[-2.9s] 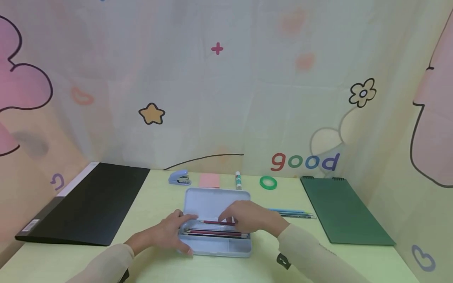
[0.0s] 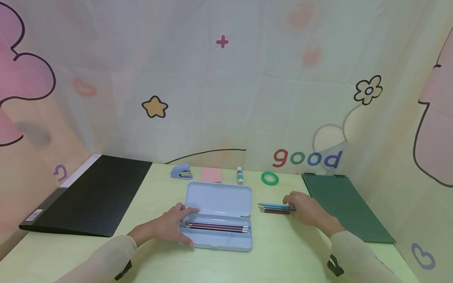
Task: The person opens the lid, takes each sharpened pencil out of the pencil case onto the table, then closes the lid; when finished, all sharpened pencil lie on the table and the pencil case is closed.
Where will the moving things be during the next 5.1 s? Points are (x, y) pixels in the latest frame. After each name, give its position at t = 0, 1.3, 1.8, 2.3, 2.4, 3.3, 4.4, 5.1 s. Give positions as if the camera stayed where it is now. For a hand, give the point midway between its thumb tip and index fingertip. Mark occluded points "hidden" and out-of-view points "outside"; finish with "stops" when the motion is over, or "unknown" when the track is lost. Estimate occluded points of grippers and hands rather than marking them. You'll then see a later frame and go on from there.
red striped pencil: (217, 226) (217, 226) (216, 226) (216, 225) (216, 225) (216, 226) (219, 225) (228, 216)
right hand: (285, 204) (221, 218) (219, 218) (218, 219) (218, 219) (217, 220) (216, 218) (228, 211)

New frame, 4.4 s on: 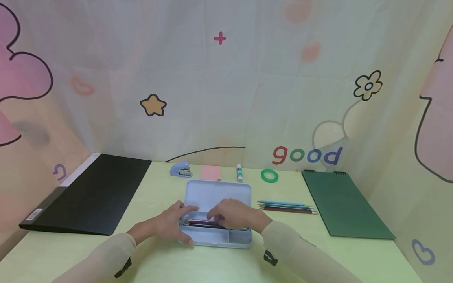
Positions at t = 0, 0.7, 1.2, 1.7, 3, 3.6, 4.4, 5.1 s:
red striped pencil: (218, 223) (227, 214) (259, 206) (286, 209) stops
right hand: (216, 216) (227, 209) (261, 204) (285, 207) (289, 205) (252, 203) (221, 216) (219, 218)

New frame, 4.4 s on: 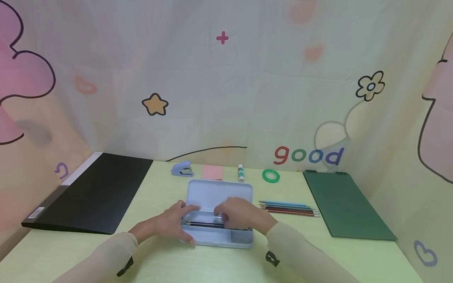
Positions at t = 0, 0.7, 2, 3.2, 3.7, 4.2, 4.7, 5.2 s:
black striped pencil: (217, 225) (217, 224) (224, 216) (284, 213) (295, 220) (293, 221) (293, 218) (293, 216)
right hand: (222, 216) (220, 217) (225, 212) (278, 209) (290, 216) (291, 214) (292, 212) (292, 211)

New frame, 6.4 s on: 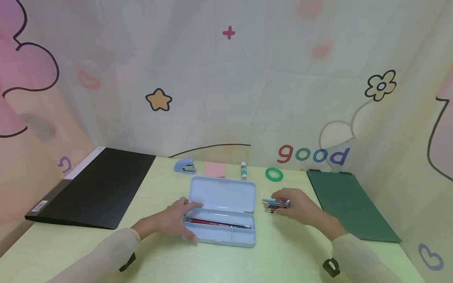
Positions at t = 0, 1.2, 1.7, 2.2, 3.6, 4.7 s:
right hand: (272, 202) (222, 215) (221, 215) stops

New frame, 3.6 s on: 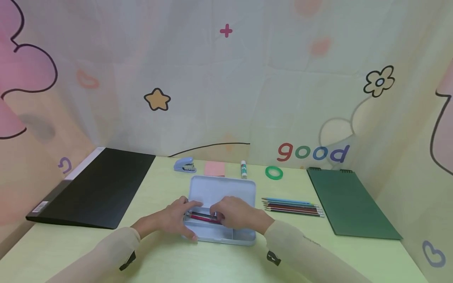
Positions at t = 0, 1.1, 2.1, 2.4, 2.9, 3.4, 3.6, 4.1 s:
red pencil with dark end: (219, 222) (218, 222) (218, 223) (218, 223) (223, 221) (245, 215) (258, 212) (286, 211)
right hand: (218, 214) (218, 216) (216, 218) (215, 218) (219, 216) (241, 210) (252, 208) (280, 206)

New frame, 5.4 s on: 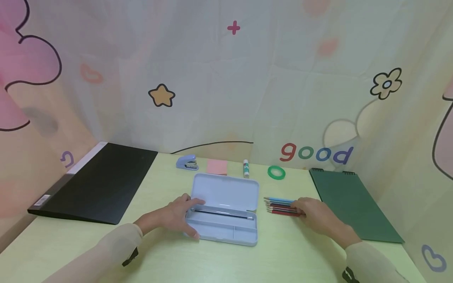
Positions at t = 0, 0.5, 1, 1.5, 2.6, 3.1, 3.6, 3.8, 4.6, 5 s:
black striped pencil: (222, 215) (222, 215) (222, 215) (222, 215) (221, 223) (220, 222) (225, 222) (226, 223) (262, 207) (291, 211)
right hand: (293, 208) (288, 204) (248, 204) (227, 215) (223, 217) (222, 218) (222, 218) (222, 218) (262, 205) (289, 208)

